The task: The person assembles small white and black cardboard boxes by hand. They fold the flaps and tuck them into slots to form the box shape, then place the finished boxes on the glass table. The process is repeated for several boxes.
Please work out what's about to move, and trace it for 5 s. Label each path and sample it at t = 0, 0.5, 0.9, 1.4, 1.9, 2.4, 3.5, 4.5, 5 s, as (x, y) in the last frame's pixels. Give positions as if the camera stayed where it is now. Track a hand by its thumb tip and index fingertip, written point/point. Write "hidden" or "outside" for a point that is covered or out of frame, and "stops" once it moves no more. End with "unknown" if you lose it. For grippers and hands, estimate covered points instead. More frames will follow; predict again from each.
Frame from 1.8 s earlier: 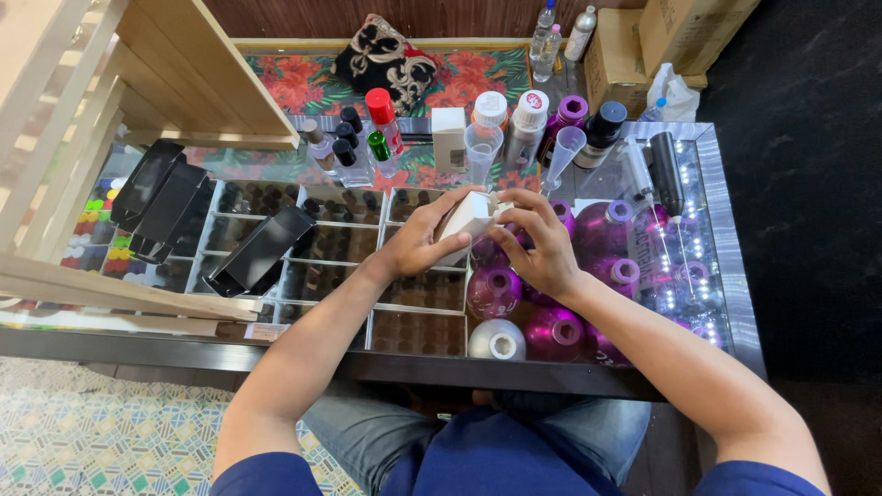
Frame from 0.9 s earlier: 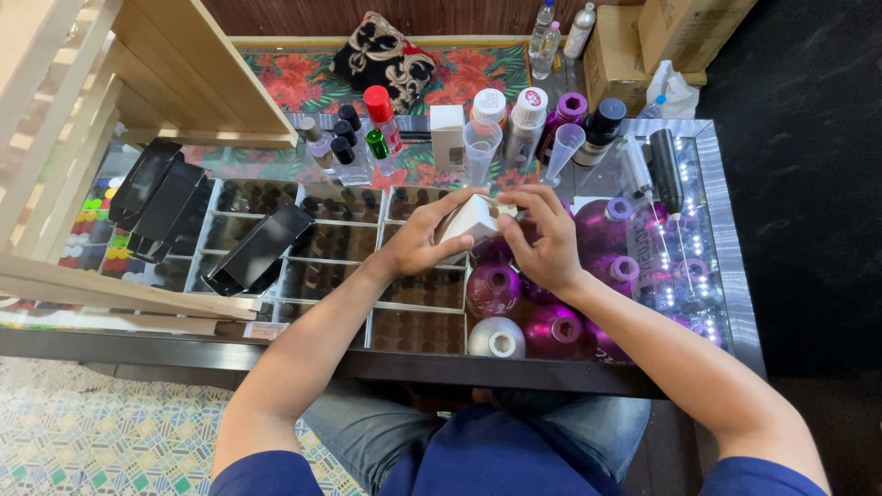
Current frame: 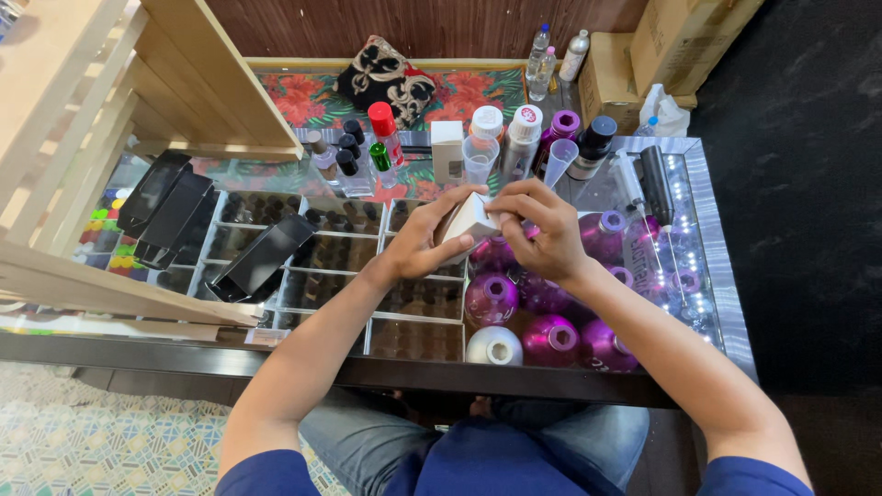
small white cardboard box: (470, 222) (476, 192) (501, 197) (489, 200) (486, 201) (487, 206) (482, 210) (484, 206) (464, 185)
left hand: (472, 243)/(483, 189) (482, 219)/(488, 160) (502, 227)/(505, 166) (496, 228)/(497, 166) (485, 227)/(491, 162) (491, 230)/(496, 169) (492, 232)/(495, 177) (485, 231)/(483, 172) (432, 190)/(436, 139)
right hand: (506, 208)/(491, 210) (508, 179)/(497, 180) (527, 185)/(518, 177) (522, 213)/(507, 199) (520, 206)/(533, 171) (519, 207)/(506, 187) (510, 207)/(504, 202) (501, 227)/(503, 191) (473, 239)/(489, 159)

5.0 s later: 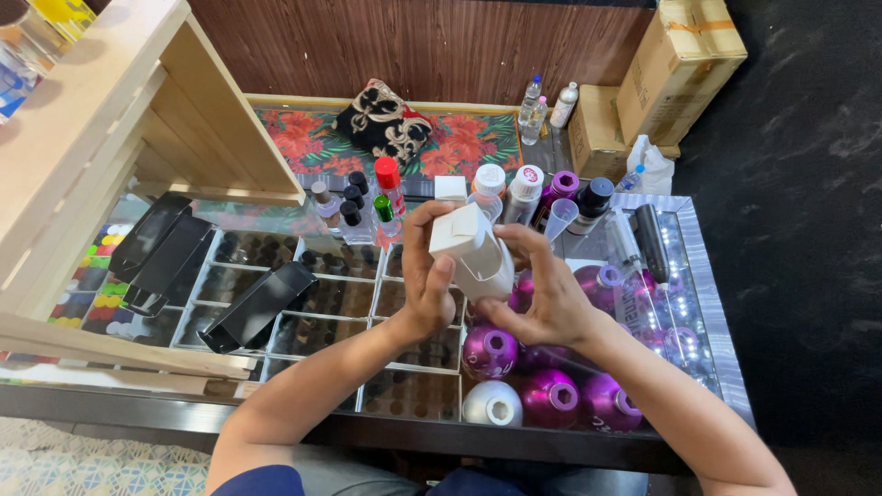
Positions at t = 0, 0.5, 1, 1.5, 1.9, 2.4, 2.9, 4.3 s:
small white cardboard box: (473, 251) (490, 266) (477, 290) (474, 293) (476, 291) (466, 296) (414, 288) (480, 291)
small glass bottle with green cap: (386, 216) (386, 216) (386, 216) (386, 216) (386, 216) (386, 216) (386, 216) (524, 269)
left hand: (443, 258)/(447, 205) (487, 291)/(470, 242) (487, 322)/(464, 285) (490, 324)/(479, 277) (483, 323)/(477, 281) (461, 328)/(462, 280) (403, 321)/(404, 273) (489, 295)/(499, 266)
right hand: (480, 303)/(497, 225) (517, 293)/(513, 214) (492, 306)/(503, 291) (494, 303)/(504, 304) (513, 310)/(502, 306) (497, 303)/(483, 285) (397, 235)/(382, 188) (514, 274)/(539, 243)

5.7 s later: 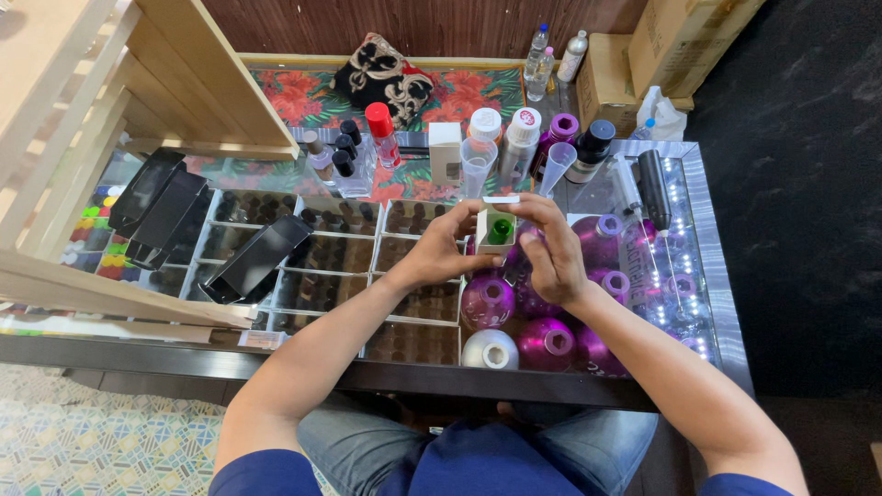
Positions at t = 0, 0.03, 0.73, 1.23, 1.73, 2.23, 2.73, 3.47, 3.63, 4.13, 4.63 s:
small white cardboard box: (496, 231) (496, 231) (498, 234) (495, 238) (493, 239) (496, 242) (491, 240) (456, 216) (441, 189) (441, 176) (439, 176)
left hand: (504, 264)/(500, 211) (504, 264)/(500, 211) (491, 235)/(498, 210) (490, 234)/(490, 213) (490, 243)/(485, 231) (496, 244)/(496, 241) (491, 239)/(487, 243) (462, 227)/(462, 211) (439, 203)/(435, 185) (439, 193)/(442, 170) (437, 192)/(435, 177)
right hand: (528, 228)/(517, 207) (535, 225)/(521, 206) (518, 214)/(514, 195) (508, 232)/(511, 214) (506, 238)/(504, 236) (506, 241)/(502, 244) (503, 242)/(498, 241) (474, 230)/(466, 208) (448, 201)/(442, 183) (445, 190)/(438, 164) (439, 194)/(431, 161)

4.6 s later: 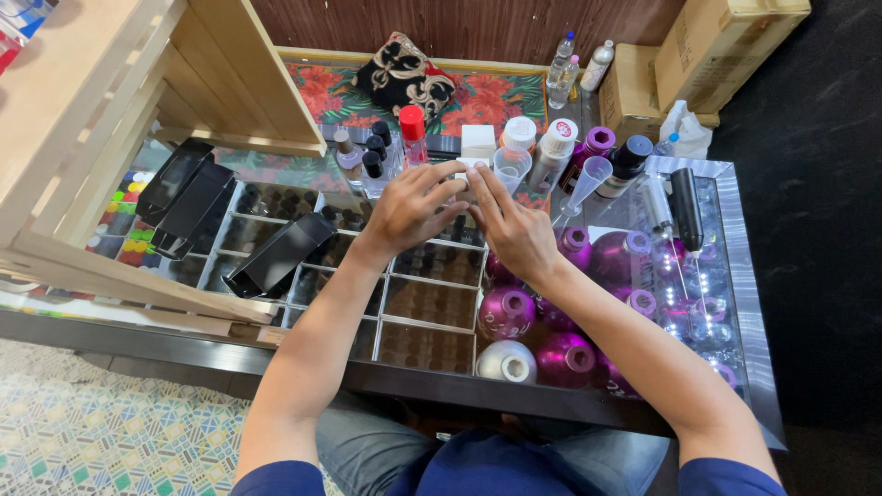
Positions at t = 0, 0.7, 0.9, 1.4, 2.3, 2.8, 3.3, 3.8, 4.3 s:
small black cardboard box: (280, 255) (253, 269) (289, 246) (423, 244) (512, 256) (515, 259) (507, 254) (505, 262) (497, 259)
left hand: (468, 200)/(468, 185) (339, 234)/(321, 216) (320, 251)/(292, 231) (418, 246)/(407, 245) (501, 245)/(507, 231) (513, 302)/(521, 225) (512, 274)/(498, 247) (499, 241)/(482, 267) (490, 230)/(513, 231)
right hand: (471, 202)/(467, 170) (357, 262)/(338, 211) (319, 271)/(287, 207) (427, 258)/(413, 231) (558, 238)/(552, 200) (546, 243)/(555, 221) (537, 253)/(550, 208) (528, 258)/(543, 206) (530, 255)/(543, 216)

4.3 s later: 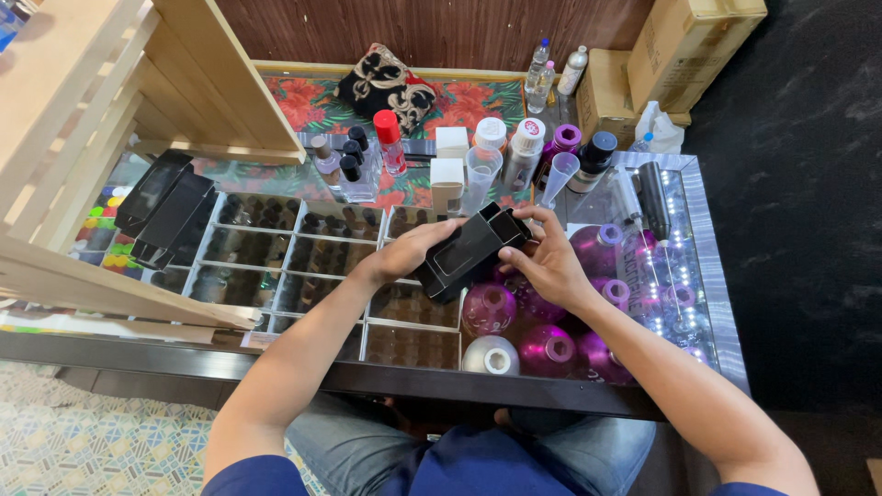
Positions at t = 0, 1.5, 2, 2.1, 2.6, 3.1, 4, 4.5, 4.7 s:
small black cardboard box: (469, 252) (466, 257) (462, 270) (462, 270) (464, 268) stops
left hand: (461, 225)/(485, 226) (462, 235)/(486, 216) (466, 242)/(486, 231) (465, 241)/(486, 229) (467, 241)/(487, 214) (471, 234)/(493, 208) (472, 241)/(490, 224) (471, 231)/(488, 209) (470, 232)/(483, 209)
right hand: (503, 249)/(514, 211) (511, 242)/(513, 212) (502, 250)/(499, 225) (503, 249)/(494, 229) (507, 248)/(504, 232) (509, 242)/(505, 229) (512, 245)/(505, 232) (496, 253)/(499, 221) (497, 252)/(499, 221)

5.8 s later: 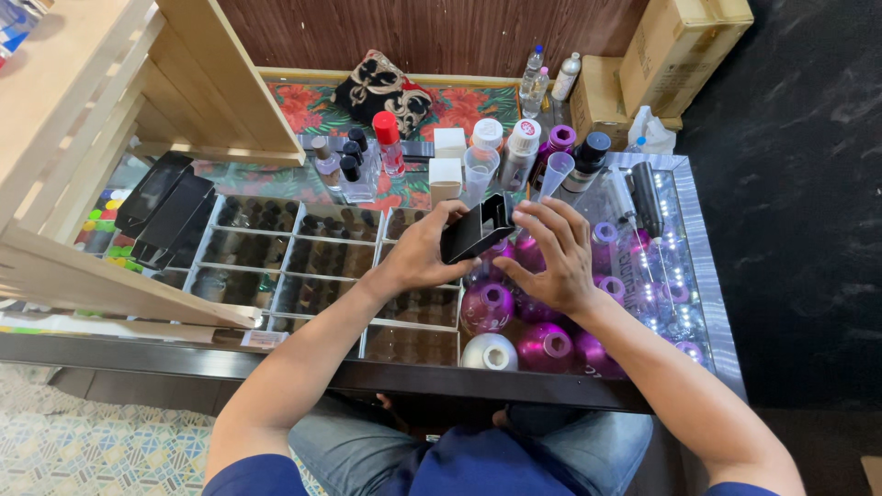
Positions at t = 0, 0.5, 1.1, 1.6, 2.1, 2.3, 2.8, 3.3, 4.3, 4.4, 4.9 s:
small black cardboard box: (475, 229) (477, 228) (487, 253) (459, 253) (352, 231) (357, 228) (372, 257) (496, 247) (499, 237) stops
clear perfume bottle with black cap: (357, 182) (357, 182) (357, 182) (357, 182) (357, 182) (354, 181) (385, 221) (524, 207) (545, 201) (537, 207) (514, 223)
left hand: (478, 265)/(469, 208) (476, 262)/(471, 204) (484, 285)/(483, 216) (460, 279)/(454, 227) (374, 250)/(346, 215) (378, 250)/(352, 218) (383, 287)/(367, 241) (515, 264)/(503, 235) (527, 252)/(513, 222) (520, 250)/(507, 221) (508, 250)/(502, 226)
right hand: (492, 257)/(515, 215) (509, 251)/(505, 244) (498, 272)/(502, 219) (470, 276)/(480, 221) (362, 201)/(360, 167) (356, 200)/(357, 161) (379, 233)/(374, 205) (531, 215)/(536, 188) (558, 209)/(564, 180) (547, 216)/(558, 184) (516, 234)/(529, 196)

